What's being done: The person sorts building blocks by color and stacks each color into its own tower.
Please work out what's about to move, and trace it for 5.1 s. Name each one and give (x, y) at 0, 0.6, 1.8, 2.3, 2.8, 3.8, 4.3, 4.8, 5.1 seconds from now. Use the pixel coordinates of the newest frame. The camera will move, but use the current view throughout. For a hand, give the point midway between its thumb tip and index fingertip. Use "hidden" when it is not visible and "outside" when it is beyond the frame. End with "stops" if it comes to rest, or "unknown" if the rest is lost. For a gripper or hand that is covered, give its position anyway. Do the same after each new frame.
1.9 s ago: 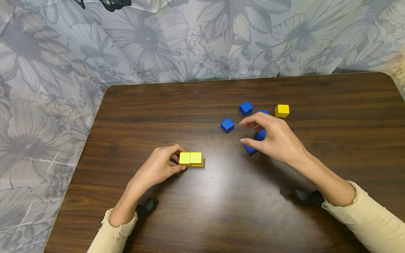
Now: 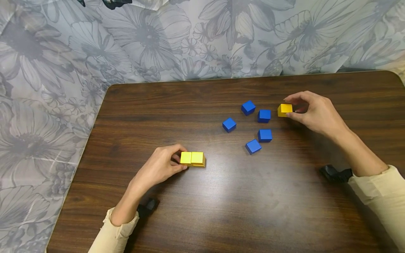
yellow cube block: (285, 110) (285, 110) (273, 112) (255, 123) (239, 130) (208, 144) (197, 150) (190, 154) (189, 155)
right hand: (293, 108) (295, 109) (284, 112) (264, 123) (249, 132) (217, 147) (206, 153) (198, 157) (197, 159)

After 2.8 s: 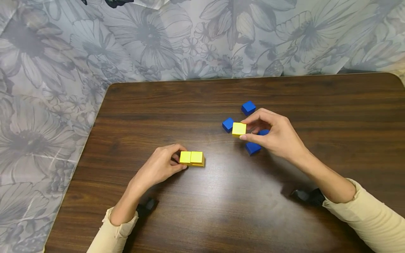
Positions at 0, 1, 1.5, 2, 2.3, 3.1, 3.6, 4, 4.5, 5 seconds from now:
yellow cube block: (239, 130) (208, 144) (197, 149) (189, 154) stops
left hand: (192, 162) (192, 163) (192, 163) (191, 163) (191, 163) (191, 162) (192, 160) (194, 158) (198, 157) (218, 158)
right hand: (249, 132) (217, 147) (206, 152) (198, 156) (197, 158) (196, 158) (197, 156) (211, 149) (229, 144) (254, 146)

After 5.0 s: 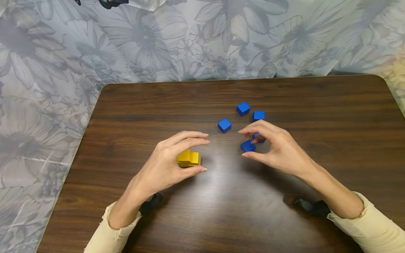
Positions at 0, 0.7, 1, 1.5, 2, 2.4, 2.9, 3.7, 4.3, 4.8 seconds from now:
blue cube block: (248, 146) (248, 146) (248, 146) (248, 146) (250, 147) (249, 150) (249, 153) (240, 160) stops
left hand: (215, 158) (243, 160) (251, 159) (253, 153) (253, 150) (253, 151) (252, 154) (243, 161) (240, 163) (240, 164)
right hand: (249, 146) (268, 141) (268, 141) (265, 144) (261, 146) (260, 150) (258, 154) (250, 163) stops

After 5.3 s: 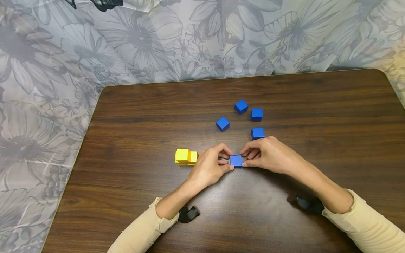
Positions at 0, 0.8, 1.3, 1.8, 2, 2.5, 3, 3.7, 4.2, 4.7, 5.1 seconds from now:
blue cube block: (258, 133) (258, 133) (258, 133) (258, 133) (258, 133) (257, 134) (257, 139) (253, 150) (250, 157) (248, 160) (248, 160)
right hand: (248, 161) (261, 141) (266, 130) (266, 132) (266, 132) (265, 134) (265, 139) (260, 151) (258, 159) (254, 162) (254, 162)

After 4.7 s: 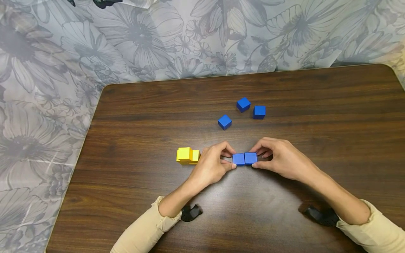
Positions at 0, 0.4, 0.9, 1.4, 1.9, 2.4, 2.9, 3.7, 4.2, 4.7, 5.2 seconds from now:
blue cube block: (259, 112) (259, 112) (259, 112) (259, 112) (259, 112) (259, 112) (259, 112) (259, 112) (259, 112) (260, 118) (257, 124)
right hand: (257, 160) (257, 161) (256, 161) (256, 156) (262, 141) (268, 122) (270, 113) (269, 111) (268, 112) (269, 117) (266, 125)

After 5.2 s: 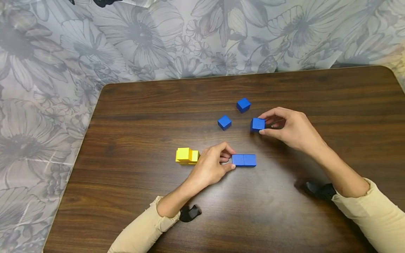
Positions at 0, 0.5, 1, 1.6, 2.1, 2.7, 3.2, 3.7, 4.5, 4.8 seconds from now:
blue cube block: (258, 125) (255, 132) (251, 142) (243, 152) (240, 156) stops
right hand: (266, 125) (263, 133) (260, 142) (252, 153) (248, 158) (247, 160) (246, 160) (246, 159) (253, 134) (256, 124)

